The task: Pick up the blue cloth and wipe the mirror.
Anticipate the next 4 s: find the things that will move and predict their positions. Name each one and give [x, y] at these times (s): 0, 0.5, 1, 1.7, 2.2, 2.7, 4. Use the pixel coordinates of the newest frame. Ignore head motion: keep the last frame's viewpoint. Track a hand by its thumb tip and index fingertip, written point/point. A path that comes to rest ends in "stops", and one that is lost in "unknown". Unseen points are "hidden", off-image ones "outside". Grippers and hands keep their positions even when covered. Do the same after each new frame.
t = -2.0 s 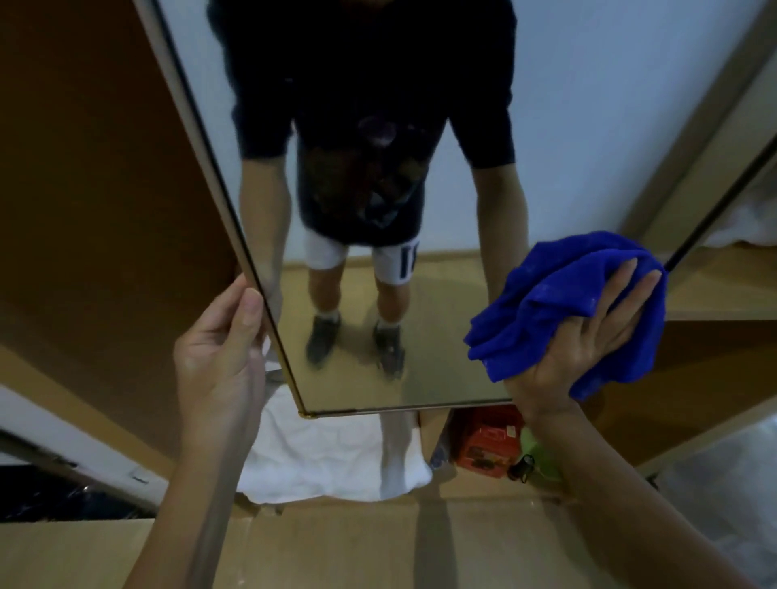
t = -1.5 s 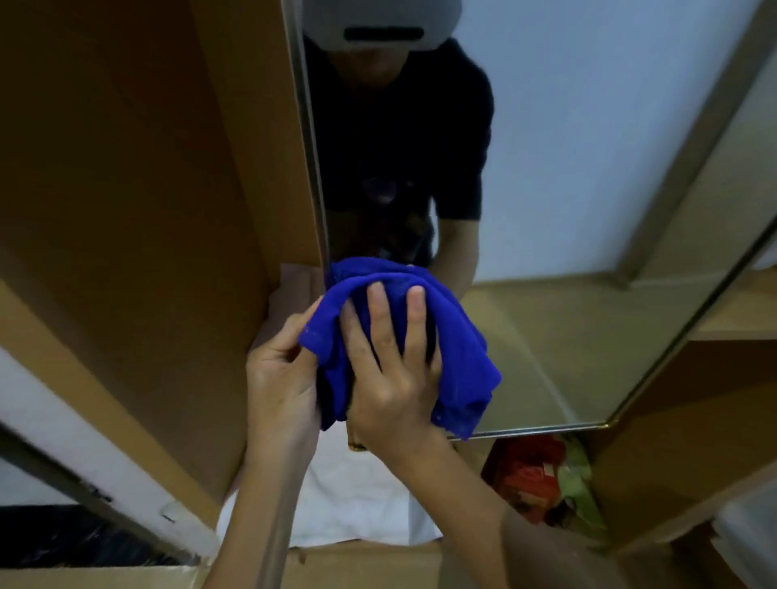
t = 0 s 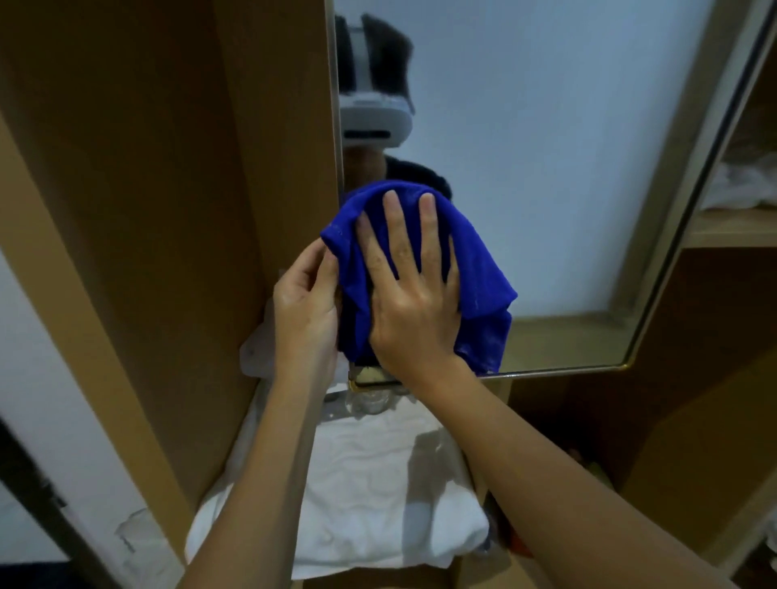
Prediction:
blue cloth: [416, 279] [447, 330] [609, 308] [486, 323] [580, 321] [589, 323] outside
left hand: [339, 244]/[347, 225] [344, 267]/[351, 248] [341, 262]/[349, 246] [341, 268]/[352, 252] [350, 264]/[343, 244] [551, 300]/[536, 244] outside
right hand: [363, 261]/[371, 211] [417, 316]/[411, 276] [584, 283]/[644, 251] [445, 318]/[445, 273] [536, 310]/[545, 264] [539, 311]/[550, 264] outside

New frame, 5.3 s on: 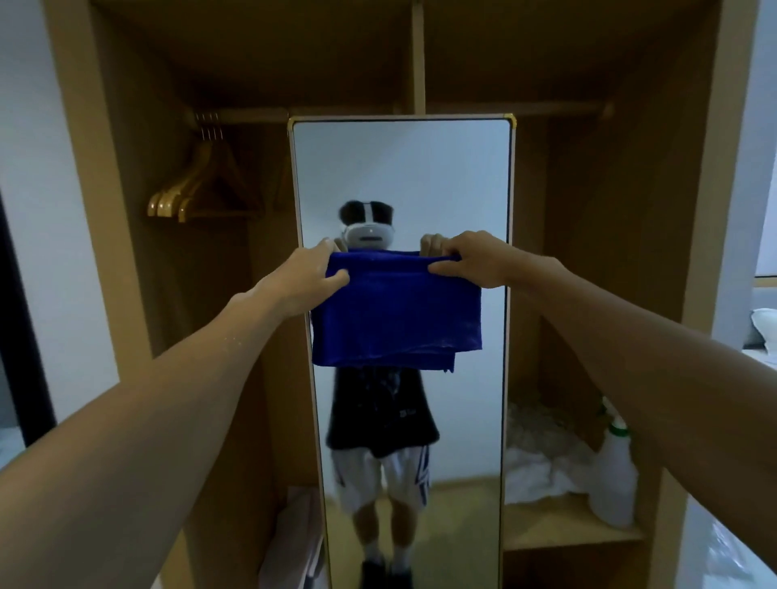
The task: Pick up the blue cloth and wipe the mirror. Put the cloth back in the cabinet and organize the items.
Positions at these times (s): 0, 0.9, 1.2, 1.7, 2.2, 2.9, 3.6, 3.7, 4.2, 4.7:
blue cloth: [396, 311] [529, 435] [618, 496] [647, 528] [597, 515] [567, 495] [571, 519] [570, 519] [564, 523] [557, 507]
left hand: [350, 267]/[347, 262] [463, 389]/[458, 382] [534, 446]/[537, 437] [561, 499]/[556, 501] [528, 491]/[529, 494] [503, 467]/[503, 459] [521, 537]/[517, 535] [529, 541]/[521, 545] [525, 518]/[519, 511] [521, 508]/[515, 494]
right hand: [434, 263]/[445, 273] [575, 382]/[576, 386] [645, 441]/[645, 447] [659, 486]/[646, 488] [625, 492]/[616, 498] [575, 463]/[572, 467] [599, 521]/[580, 515] [596, 535]/[584, 523] [580, 514]/[564, 497] [584, 526]/[573, 507]

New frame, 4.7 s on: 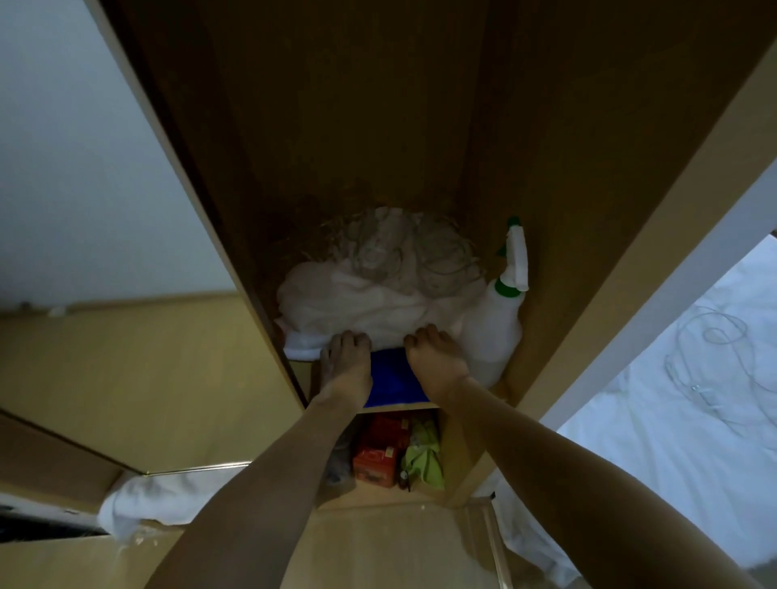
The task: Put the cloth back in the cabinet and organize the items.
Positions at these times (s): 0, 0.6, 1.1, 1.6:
blue cloth: [393, 378] [378, 395] stops
white spray bottle with green collar: [497, 316] [497, 316] [500, 330] [502, 336]
left hand: [363, 365]/[362, 346] [467, 355]/[444, 318] unknown
right hand: [434, 389]/[426, 369] [452, 316]/[450, 313] [501, 289]/[501, 282] [494, 295]/[500, 306]

